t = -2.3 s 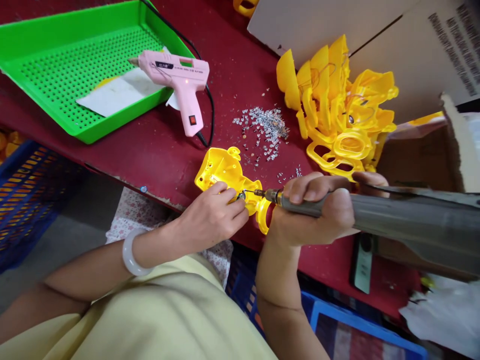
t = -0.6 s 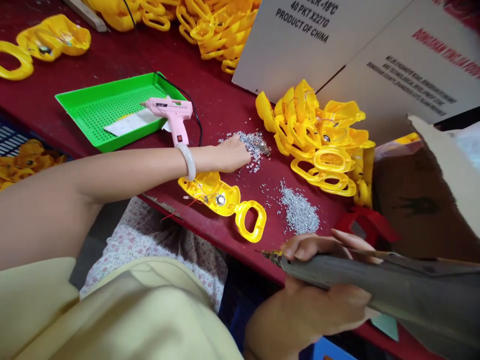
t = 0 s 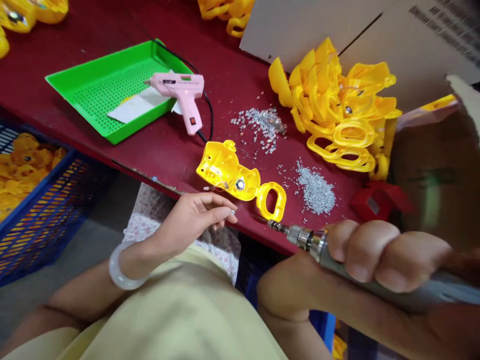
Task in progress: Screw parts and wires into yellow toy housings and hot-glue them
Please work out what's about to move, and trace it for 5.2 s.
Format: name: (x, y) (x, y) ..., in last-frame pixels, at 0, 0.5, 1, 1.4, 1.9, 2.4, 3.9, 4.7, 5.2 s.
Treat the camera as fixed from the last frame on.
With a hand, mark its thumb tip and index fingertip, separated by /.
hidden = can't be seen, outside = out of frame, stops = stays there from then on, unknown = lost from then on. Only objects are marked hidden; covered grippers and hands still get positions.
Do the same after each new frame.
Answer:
yellow toy housing with loop handle: (239, 181) (239, 181) (239, 181) (239, 181) (243, 181) (243, 180) (238, 186) (238, 186) (245, 192)
grey electric screwdriver: (383, 272) (334, 271) (343, 273) (354, 235) (352, 208) (330, 205) (436, 284) stops
left hand: (235, 212)/(235, 213) (227, 218)/(225, 216) (234, 220)/(231, 218) (242, 217)/(251, 197) (238, 194)/(258, 172) (238, 192)/(255, 175) (222, 170)/(221, 169) (235, 165)/(232, 163) (246, 169)/(253, 167)
right hand: (463, 301)/outside (354, 290)/(377, 253) (367, 301)/(410, 265) (384, 238)/(421, 214) (315, 190)/(336, 176) (293, 190)/(303, 182) (351, 206)/(366, 188) (245, 165)/(242, 170) (260, 166)/(254, 175)

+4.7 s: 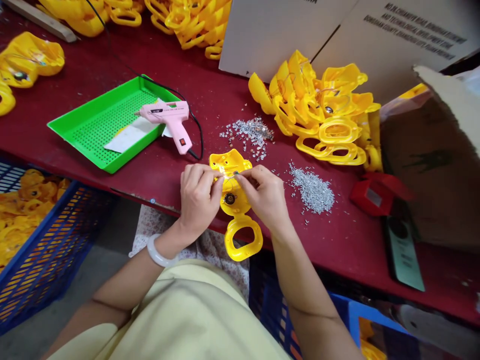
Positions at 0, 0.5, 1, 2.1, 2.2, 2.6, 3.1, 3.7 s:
yellow toy housing with loop handle: (233, 198) (241, 203) (243, 203) (242, 199) (242, 199) (242, 199) (242, 199) (241, 207)
grey electric screwdriver: (443, 330) (443, 330) (443, 330) (417, 287) (416, 290) (410, 293) (404, 282) (388, 231)
left hand: (226, 179)/(224, 178) (239, 181)/(244, 178) (243, 179)/(250, 176) (277, 229)/(268, 215) (278, 229)/(269, 216) (264, 222)/(263, 223) (265, 225)/(267, 226) (240, 183)/(247, 183)
right hand: (237, 177)/(236, 181) (251, 177)/(247, 185) unknown

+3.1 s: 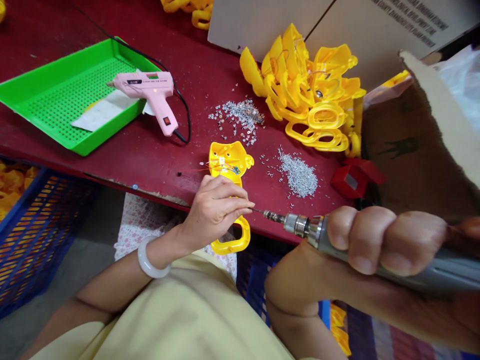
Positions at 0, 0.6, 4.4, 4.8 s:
yellow toy housing with loop handle: (229, 182) (229, 192) (242, 184) (241, 183)
grey electric screwdriver: (383, 252) (373, 204) (391, 277) (391, 277)
left hand: (252, 207)/(255, 208) (228, 167)/(235, 167) (230, 199)/(235, 193) (239, 207)/(241, 202)
right hand: outside (442, 205)/(451, 176) (387, 259)/(365, 238) (249, 221)/(248, 225)

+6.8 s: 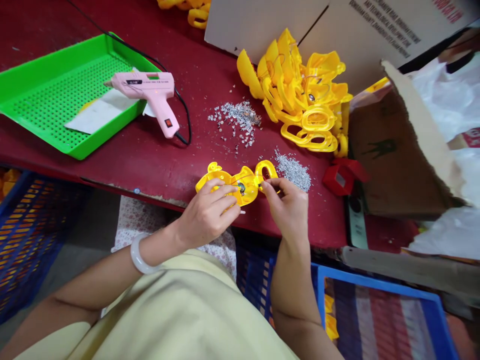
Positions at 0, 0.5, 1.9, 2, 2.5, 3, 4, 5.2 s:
left hand: (240, 210)/(235, 212) (238, 212)/(236, 214) (230, 206)/(229, 210) (231, 206)/(229, 210) (229, 206)/(230, 209) (231, 209)/(231, 209) (238, 211)/(234, 211) (241, 210)/(237, 210)
right hand: (264, 184)/(262, 185) (257, 182)/(258, 187) (267, 195)/(253, 187) (268, 194)/(254, 187) (259, 199)/(243, 194) (255, 197)/(240, 193) (246, 203)/(244, 202) (246, 201)/(240, 203)

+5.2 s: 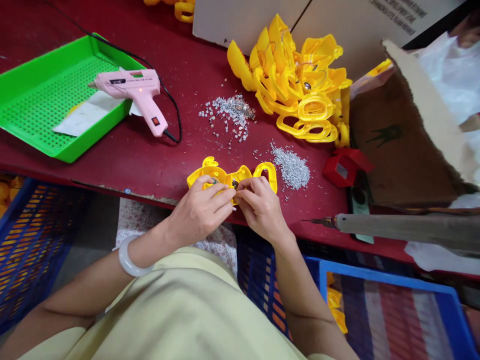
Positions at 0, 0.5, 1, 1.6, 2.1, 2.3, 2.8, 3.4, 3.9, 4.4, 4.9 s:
yellow toy housing with loop handle: (234, 180) (233, 183) (235, 186) (230, 186) (201, 195) (192, 199) (192, 192) (194, 193) (170, 194) (95, 207) (58, 204)
pink hot glue gun: (137, 88) (137, 88) (137, 88) (137, 88) (137, 88) (137, 88) hidden hidden hidden (132, 97) (144, 95)
left hand: (231, 206)/(229, 207) (232, 202)/(226, 205) (217, 206)/(217, 204) (202, 167)/(206, 165) (219, 247)/(208, 234) (223, 246)/(208, 232) (231, 225)/(229, 180) (244, 190)/(240, 191) (216, 183)/(217, 188) (133, 180)/(142, 184) (88, 167)/(103, 169)
right hand: (238, 197)/(233, 200) (243, 197)/(237, 191) (268, 199)/(262, 192) (252, 215)/(250, 206) (233, 198)/(225, 187) (225, 189)/(215, 185) (248, 181)/(241, 177) (253, 182)/(254, 175) (232, 186)/(228, 181) (125, 111)/(142, 119) (149, 131)/(147, 126)

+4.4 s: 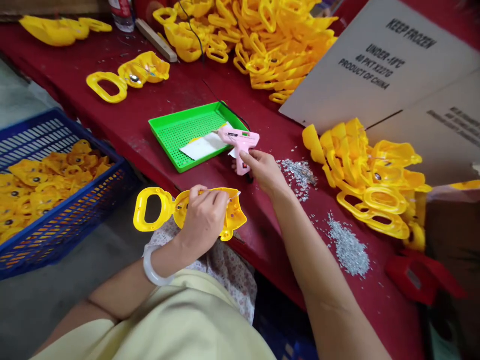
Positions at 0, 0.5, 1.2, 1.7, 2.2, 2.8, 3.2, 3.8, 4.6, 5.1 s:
yellow toy housing with loop handle: (191, 208) (171, 195) (172, 195) (172, 195) (172, 194) (171, 196) (176, 200) stops
pink hot glue gun: (241, 142) (267, 151) (258, 180) (259, 178) (258, 177) (259, 156) (243, 143) stops
left hand: (226, 200)/(228, 205) (204, 180)/(207, 183) (204, 177)/(205, 182) (205, 177)/(205, 181) (203, 178)/(205, 181) (203, 179)/(205, 182) (211, 188)/(216, 191) (213, 190)/(215, 194) stops
right hand: (236, 151)/(237, 156) (257, 173)/(251, 166) (248, 194)/(248, 202) (249, 193)/(255, 203) (247, 192)/(260, 202) (252, 165)/(246, 173) (247, 139)/(243, 159) (227, 187)/(227, 186) (225, 188)/(227, 191) (225, 187)/(227, 191)

